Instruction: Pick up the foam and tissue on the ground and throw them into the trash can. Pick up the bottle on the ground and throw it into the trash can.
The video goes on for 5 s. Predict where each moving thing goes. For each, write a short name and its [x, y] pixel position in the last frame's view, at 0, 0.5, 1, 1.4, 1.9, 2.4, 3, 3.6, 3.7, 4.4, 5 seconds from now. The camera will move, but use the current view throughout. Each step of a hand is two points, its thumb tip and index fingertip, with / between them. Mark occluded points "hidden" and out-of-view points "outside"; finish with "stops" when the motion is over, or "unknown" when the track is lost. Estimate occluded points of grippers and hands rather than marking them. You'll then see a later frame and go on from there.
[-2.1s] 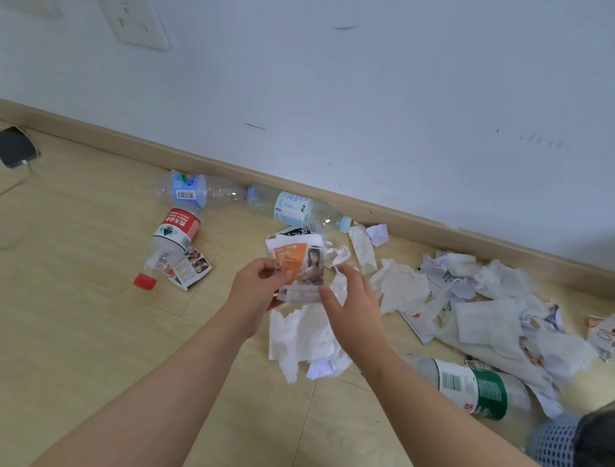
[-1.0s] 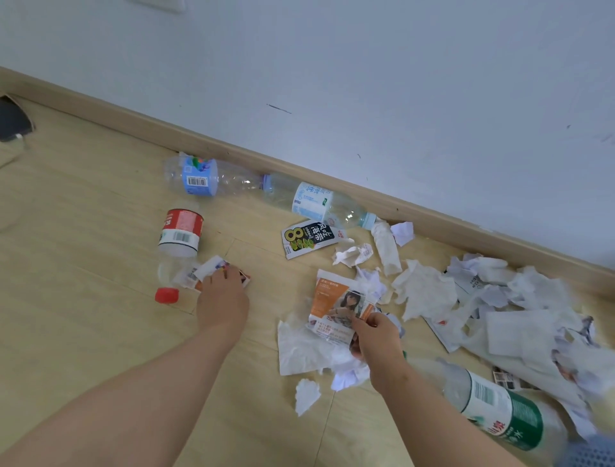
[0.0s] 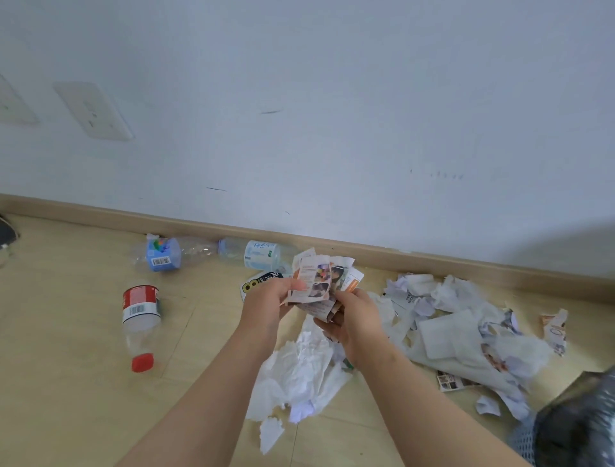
orange and white printed wrapper: [340, 286] [338, 293] [433, 275] [569, 315] [597, 429] [613, 415] stops
small white leaflet with colorful photos: [313, 279] [313, 281] [409, 262] outside outside outside stops
plastic bottle with green cap and label: [421, 419] [421, 419] [421, 419] [421, 419] [421, 419] [421, 419] [421, 419] [394, 442] [383, 434] [251, 384] [276, 343]
plastic bottle with red cap and label: [141, 318] [141, 318] [141, 318] [141, 318] [141, 318] [141, 318] [141, 318] [141, 318] [141, 318] [136, 316] [209, 292]
left hand: [301, 290]/[305, 282] [314, 295]/[301, 270] [391, 266]/[397, 244] [574, 366]/[581, 327] [562, 391]/[601, 382] [512, 338]/[527, 336] [379, 306]/[386, 305] [316, 343]/[320, 344] [306, 339]/[310, 340] [165, 340]/[136, 366] [219, 300]/[221, 311]
right hand: [330, 294]/[325, 286] [326, 288]/[328, 290] [428, 283]/[428, 273] outside outside [535, 404]/[511, 383] [410, 297]/[403, 297] [376, 387]/[402, 350] [360, 373]/[394, 350] [257, 315]/[280, 301] [305, 270]/[313, 268]

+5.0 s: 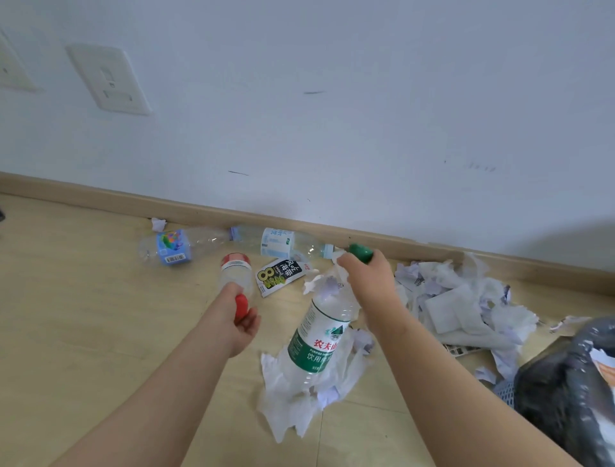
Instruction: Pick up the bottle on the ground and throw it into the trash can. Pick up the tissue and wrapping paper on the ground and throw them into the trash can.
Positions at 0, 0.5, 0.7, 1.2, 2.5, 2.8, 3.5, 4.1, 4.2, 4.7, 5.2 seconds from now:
plastic bottle with green cap and label: [321, 329] [448, 278] [549, 231] outside outside hidden hidden hidden hidden hidden hidden
plastic bottle with red cap and label: [236, 278] [386, 242] [486, 186] outside outside hidden hidden hidden hidden hidden hidden
long torn white tissue: [288, 400] [288, 400] [288, 400] [288, 400] [288, 400] [288, 400] [288, 400] [316, 374] [309, 379] [292, 347] [303, 381]
crumpled white tissue wad: hidden hidden hidden hidden hidden hidden hidden [347, 368] [338, 375] [348, 353] [361, 337]
left hand: [246, 286]/[247, 297] [376, 223]/[358, 219] [477, 168]/[457, 160] outside outside outside [434, 245]/[441, 246] [315, 366]/[326, 331] [309, 356]/[321, 329] [300, 318]/[303, 318] [302, 351]/[318, 350]
right hand: [342, 257]/[348, 255] [485, 194]/[501, 214] [609, 147]/outside outside outside outside [455, 245]/[447, 240] [357, 334]/[349, 308] [339, 351]/[328, 315] [362, 342]/[359, 325] [363, 403]/[354, 376]

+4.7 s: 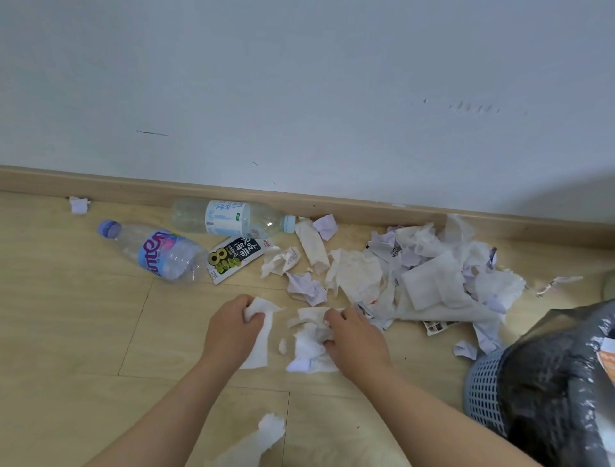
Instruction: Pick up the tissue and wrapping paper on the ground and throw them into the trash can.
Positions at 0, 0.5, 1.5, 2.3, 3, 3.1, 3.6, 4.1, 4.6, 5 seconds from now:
long torn white tissue: [258, 332] [272, 370] [276, 370] [327, 309] [281, 296] [285, 310] [289, 292] [314, 275] [486, 215] outside
crumpled white tissue wad: [315, 339] [329, 321] [326, 335] [381, 279] [357, 280] [355, 277] [352, 276] [369, 275] [561, 222] outside
left hand: [257, 309]/[259, 309] [261, 345]/[279, 342] [277, 330]/[279, 329] [306, 291]/[316, 290] [261, 286]/[265, 283] [282, 285]/[273, 283] [289, 254]/[287, 275] [306, 231]/[299, 242] [499, 144]/[499, 166] outside
right hand: [329, 328]/[326, 308] [330, 396]/[320, 370] [348, 323]/[337, 317] [391, 272]/[398, 275] [359, 288]/[358, 280] [351, 286]/[358, 276] [347, 300]/[348, 284] [366, 262]/[372, 273] [552, 197]/[553, 191] outside

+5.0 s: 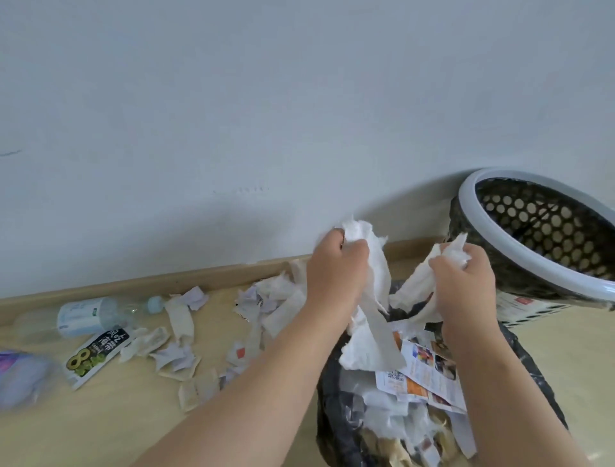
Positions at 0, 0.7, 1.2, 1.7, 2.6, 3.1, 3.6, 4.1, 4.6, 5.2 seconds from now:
long torn white tissue: [370, 294] [392, 375] [390, 375] [468, 390] stops
crumpled white tissue wad: [430, 277] [414, 352] [409, 349] [420, 348] [420, 348] hidden hidden hidden hidden hidden
folded rectangular white tissue: [292, 320] [292, 320] [292, 320] [292, 320] [292, 320] [290, 319] [295, 344] [275, 307] [247, 326] [250, 310]
large off-white tissue sheet: [285, 346] [285, 346] [285, 346] [285, 346] [285, 346] [285, 346] [285, 346] [285, 346] [265, 390] [254, 399]
left hand: [354, 247]/[348, 257] [378, 359]/[384, 352] [377, 362]/[381, 341] [355, 328]/[350, 304] [280, 299]/[285, 292] [272, 329]/[277, 304] [273, 352]/[285, 329] [265, 309]/[256, 318] [230, 332]/[228, 325] [235, 400]/[222, 388]
right hand: [437, 256]/[452, 232] [413, 356]/[411, 352] [410, 350]/[413, 341] [403, 308]/[411, 286] [326, 313]/[323, 313] [286, 349]/[287, 318] [301, 367]/[304, 338] [320, 371]/[320, 356] [314, 361]/[308, 358] [284, 402]/[285, 396]

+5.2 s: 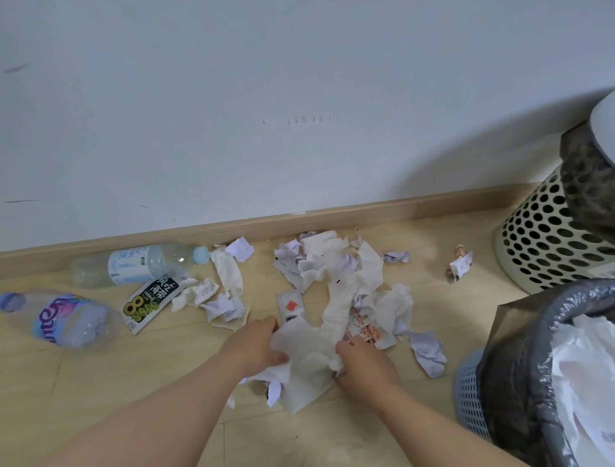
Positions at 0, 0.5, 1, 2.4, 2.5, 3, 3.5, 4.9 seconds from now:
folded rectangular white tissue: [303, 265] [308, 250] [518, 201] [594, 324] stops
large off-white tissue sheet: [309, 356] [354, 267] [555, 261] outside stops
left hand: [288, 355]/[274, 342] [310, 264]/[298, 256] [529, 231]/[515, 219] [599, 313]/[579, 261] [553, 294]/[543, 256] [324, 276]/[326, 272] [253, 367]/[265, 356] [228, 386]/[218, 379]
right hand: [339, 360]/[339, 353] [370, 274]/[372, 269] [528, 238]/[532, 245] [592, 307]/[595, 264] [575, 279]/[580, 234] [363, 298]/[359, 284] [365, 377]/[355, 360] [296, 361]/[296, 373]

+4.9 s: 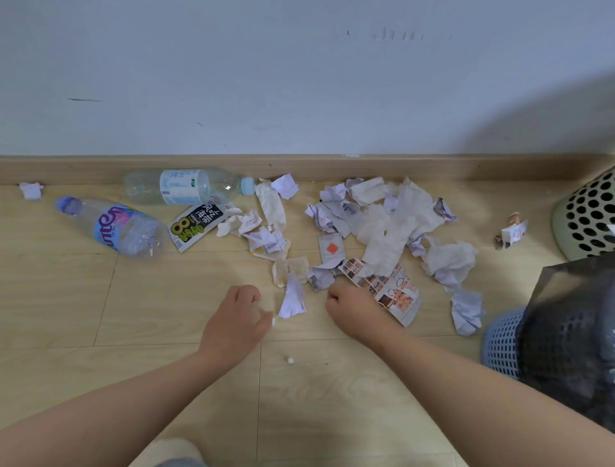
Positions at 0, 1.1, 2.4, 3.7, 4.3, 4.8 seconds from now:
pale lavender paper scrap: [292, 299] [323, 280] [350, 259] hidden hidden hidden
small white paper scrap: hidden [373, 300] [441, 282] hidden hidden hidden
left hand: [266, 311]/[258, 303] [308, 273]/[317, 283] [347, 247]/[343, 236] outside outside/[609, 324] [606, 321]/[595, 313]
right hand: [334, 298]/[334, 308] [381, 298]/[383, 295] [429, 283]/[436, 286] outside outside outside

